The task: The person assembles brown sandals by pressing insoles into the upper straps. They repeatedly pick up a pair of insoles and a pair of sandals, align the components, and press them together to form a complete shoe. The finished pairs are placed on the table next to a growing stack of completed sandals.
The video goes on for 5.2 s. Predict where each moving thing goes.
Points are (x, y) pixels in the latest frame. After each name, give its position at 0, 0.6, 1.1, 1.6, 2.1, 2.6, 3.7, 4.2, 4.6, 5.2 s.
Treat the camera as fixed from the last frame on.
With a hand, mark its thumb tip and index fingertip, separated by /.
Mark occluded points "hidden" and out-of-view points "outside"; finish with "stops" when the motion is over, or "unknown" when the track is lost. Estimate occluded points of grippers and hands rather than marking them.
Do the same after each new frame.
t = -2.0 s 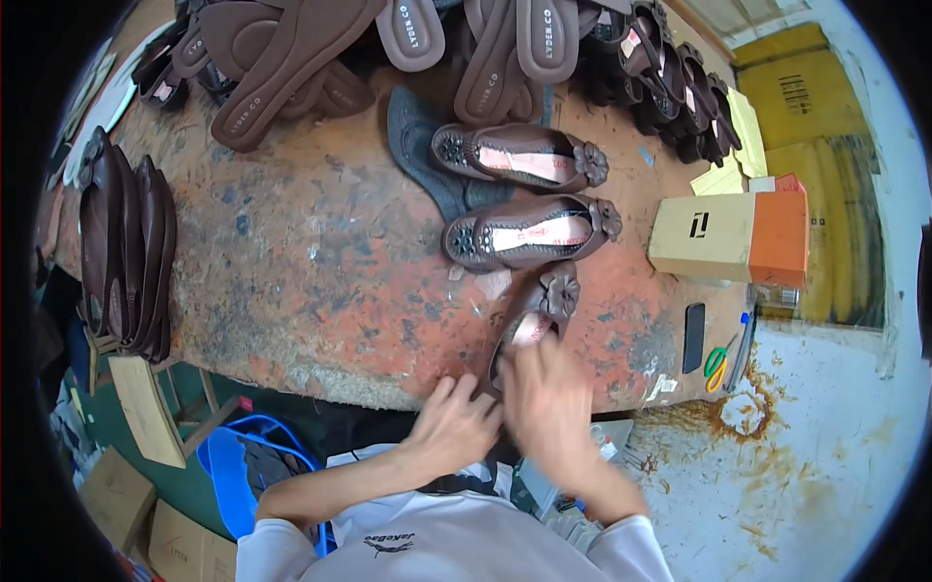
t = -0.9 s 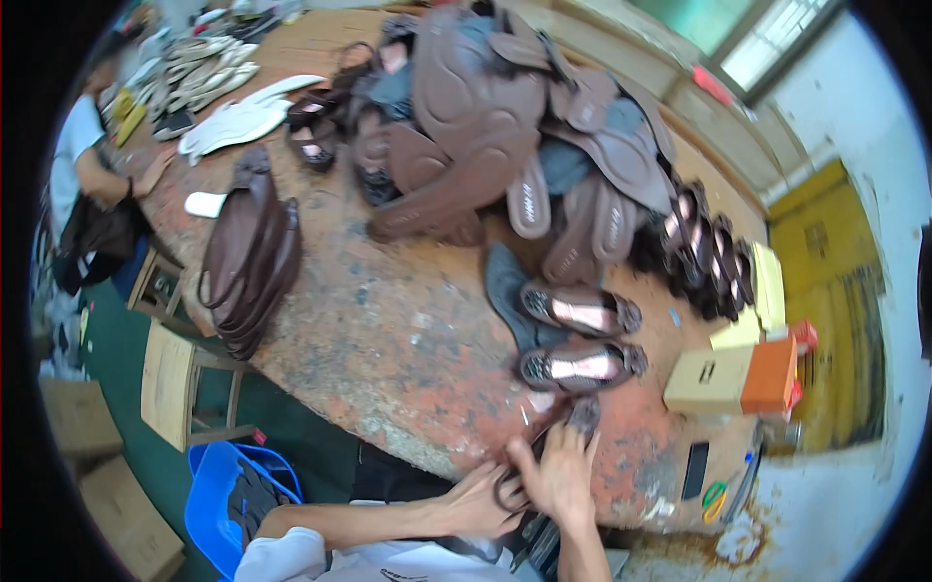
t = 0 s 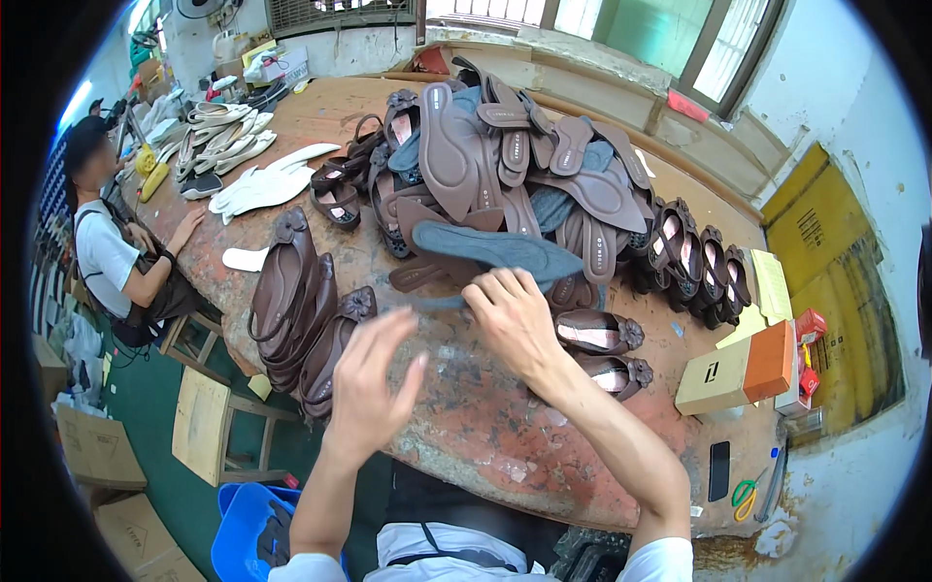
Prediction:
brown sandal with flower: (612, 378) (609, 388) (542, 460) (531, 465) (538, 464) (546, 470) (583, 453) (573, 462) (422, 334) (340, 326)
brown insole with grey underside: (495, 252) (668, 455) (587, 486) (541, 472) (535, 475) (540, 479) hidden hidden (419, 347) (337, 331)
left hand: (415, 365)/(410, 332) (567, 429)/(589, 377) (495, 493)/(505, 444) (466, 460)/(466, 448) (481, 469)/(482, 440) (502, 510)/(511, 486) (550, 542)/(546, 530) (566, 538)/(570, 518) (396, 426)/(363, 396) (351, 401)/(320, 377)
right hand: (479, 311)/(475, 294) (648, 475)/(678, 470) (596, 510)/(603, 491) (536, 494)/(536, 482) (542, 494)/(562, 470) (564, 475)/(586, 453) (527, 490)/(582, 454) (565, 474)/(581, 454) (472, 328)/(492, 283) (365, 308)/(389, 316)

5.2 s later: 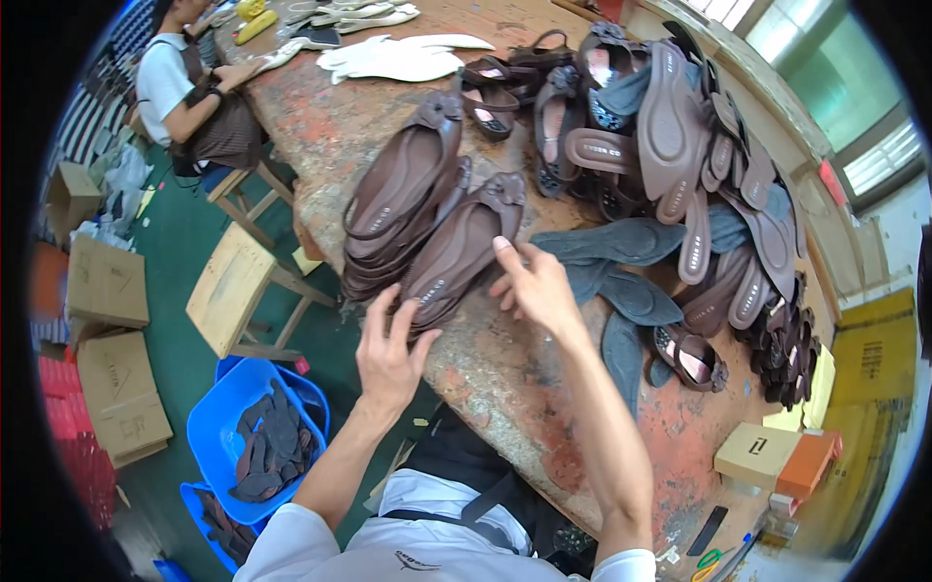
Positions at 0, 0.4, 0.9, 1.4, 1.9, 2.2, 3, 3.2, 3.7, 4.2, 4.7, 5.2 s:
brown sandal with flower: (690, 358) (690, 358) (690, 358) (700, 367) (615, 501) (603, 491) (597, 487) (602, 488) (623, 488) (641, 468) (642, 461) (642, 474)
brown insole with grey underside: (604, 242) (604, 242) (589, 235) (724, 491) (672, 526) (617, 513) (601, 489) (594, 491) (608, 494) (634, 473) hidden hidden
left hand: (433, 334)/(412, 299) (426, 336)/(388, 288) (533, 376)/(546, 340) (669, 359)/(676, 348) (547, 511)/(567, 502) (552, 487)/(589, 456) (542, 465)/(552, 433) (542, 465)/(554, 435) (544, 525)/(557, 514) (560, 530)/(562, 520) (566, 538)/(569, 520) (573, 538)/(572, 519)
right hand: (498, 241)/(509, 255) (516, 239)/(528, 211) (593, 249)/(590, 224) (699, 497)/(717, 509) (646, 543)/(670, 545) (604, 536)/(624, 524) (570, 502)/(581, 492) (596, 507)/(638, 497) (614, 487)/(635, 479) (563, 498)/(628, 478) (586, 462)/(629, 459) (608, 455)/(640, 460)

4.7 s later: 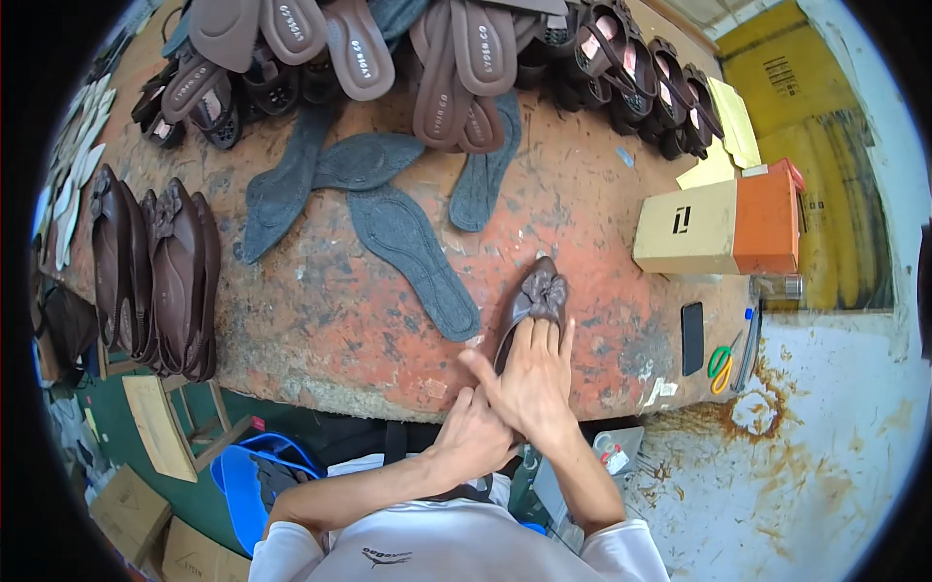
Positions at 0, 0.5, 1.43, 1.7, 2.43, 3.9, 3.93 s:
brown sandal with flower: (530, 323) (538, 340) (155, 278) stops
brown insole with grey underside: (285, 182) (285, 182) (285, 182) (289, 183) (570, 355) (593, 414) (585, 416)
left hand: (518, 442)/(511, 420) (528, 438)/(512, 418) (220, 353)/(178, 321) (258, 279)/(232, 237) (669, 132)/(705, 108) (454, 394)/(456, 332) (443, 404)/(448, 343)
right hand: (462, 362)/(528, 320) (488, 336)/(543, 314) (215, 271)/(208, 203) (307, 257)/(278, 224) (606, 362)/(621, 353) (579, 442)/(616, 418) (570, 445)/(604, 420)

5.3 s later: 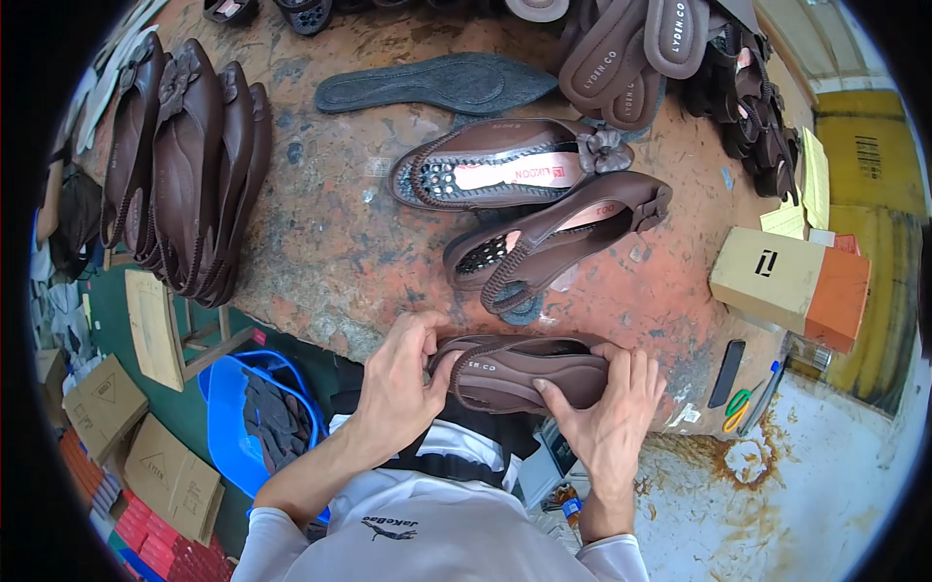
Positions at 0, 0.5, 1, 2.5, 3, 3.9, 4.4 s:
brown sandal with flower: (527, 374) (576, 366) (597, 318) (158, 179) (156, 169) stops
brown sandal with flower: (561, 237) (561, 237) (561, 237) (561, 237) (528, 247) (548, 293) (557, 373)
brown insole with grey underside: (521, 378) (561, 377) (596, 321) (149, 198) (150, 183) stops
brown insole with grey underside: (437, 84) (437, 84) (437, 84) (437, 84) outside (708, 417) (588, 400)
left hand: (451, 359)/(442, 319) (495, 428)/(514, 400) (529, 423)/(526, 400) (239, 271)/(192, 228) (465, 282)/(472, 230) (483, 402)/(450, 300) (484, 397)/(510, 336)
right hand: (549, 388)/(596, 353) (564, 359)/(589, 341) (509, 380)/(589, 316) (235, 134)/(248, 88) (467, 46)/(471, 7) (688, 426)/(719, 424) (591, 434)/(613, 416)

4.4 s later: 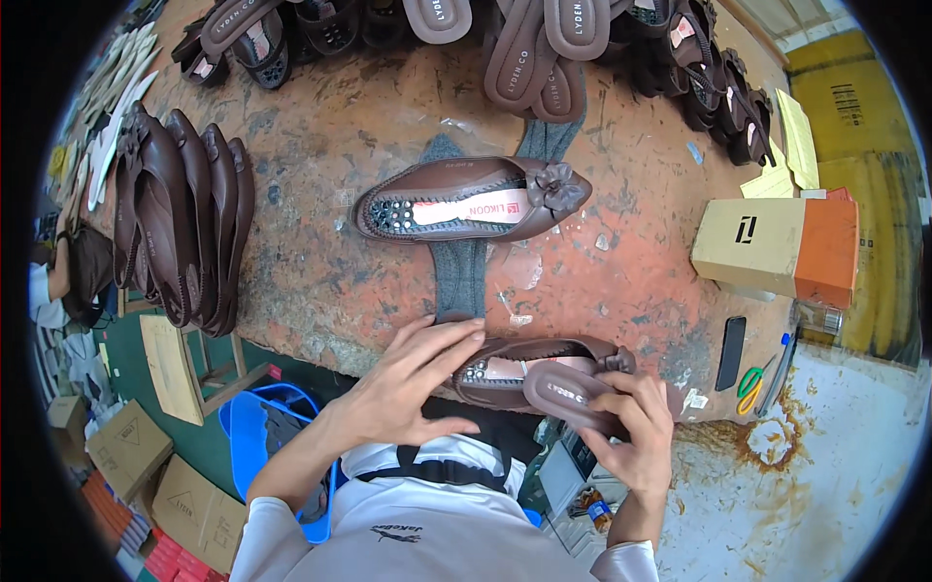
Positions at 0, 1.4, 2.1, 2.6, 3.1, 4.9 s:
brown sandal with flower: (539, 371) (533, 375) (589, 324) (588, 317) (574, 356) (144, 198)
brown sandal with flower: (470, 201) (470, 201) (470, 201) (470, 201) (470, 201) (315, 244)
brown insole with grey underside: (575, 396) (526, 379) (582, 334) (571, 344) (553, 360) (139, 211)
brown insole with grey underside: (459, 262) (459, 262) (459, 262) (459, 262) (459, 262) (390, 110)
left hand: (464, 399)/(478, 337) (465, 381)/(455, 370) (538, 418)/(545, 388) (544, 427)/(549, 383) (507, 469)/(539, 409) (322, 326)/(253, 291)
right hand: (581, 429)/(598, 408) (549, 376)/(591, 345) (510, 399)/(575, 341) (506, 324)/(575, 297) (721, 385)/(706, 347) (416, 158)/(421, 160)

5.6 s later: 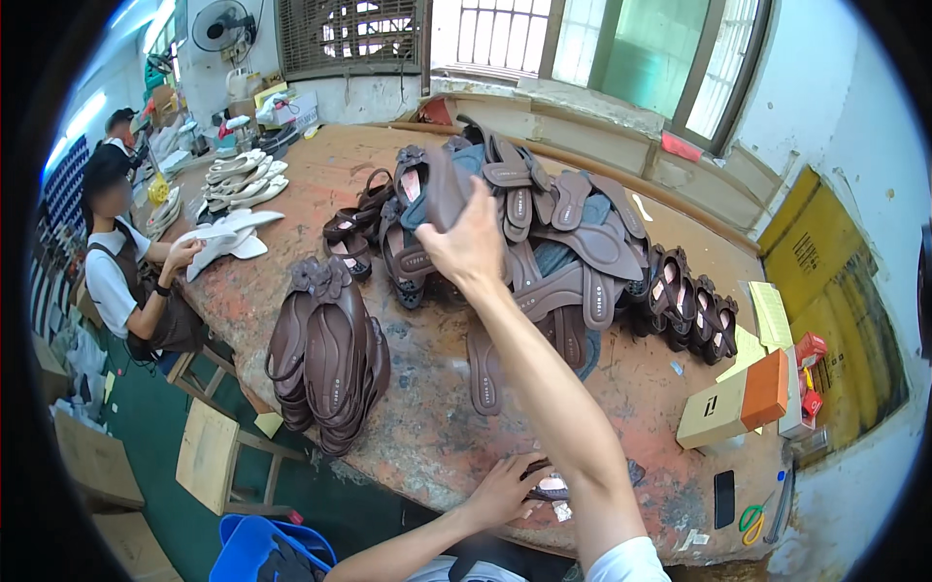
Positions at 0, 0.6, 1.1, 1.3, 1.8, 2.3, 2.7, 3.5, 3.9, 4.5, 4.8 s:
brown sandal with flower: (561, 485) (554, 502) (534, 499) (533, 500) (531, 498) (541, 503) (577, 476) (577, 475) (433, 410) (439, 388) (439, 388)
brown insole with grey underside: (444, 189) (636, 423) (548, 503) (544, 503) (534, 501) (538, 506) (572, 489) (485, 449) (433, 419) (437, 396) (437, 396)
brown insole with grey underside: (472, 239) (472, 239) (472, 239) (472, 239) (472, 239) (472, 239) (472, 239) (472, 239) (472, 239) (603, 429) (608, 482)
left hand: (536, 502)/(550, 468) (501, 523)/(533, 481) (468, 481)/(472, 472) (468, 481)/(471, 473) (488, 495)/(480, 469) (502, 510)/(504, 493) (543, 559)/(545, 544) (568, 552)/(561, 534) (455, 478)/(446, 442) (542, 402)/(542, 399) (682, 348)/(709, 318)
right hand: (426, 228)/(485, 178) (624, 440)/(645, 433) (535, 523)/(535, 509) (524, 521)/(524, 507) (523, 523)/(529, 499) (554, 509)/(582, 488) (522, 531)/(569, 489) (540, 474)/(583, 464) (486, 338)/(510, 311) (619, 472)/(628, 464) (623, 517)/(632, 520)

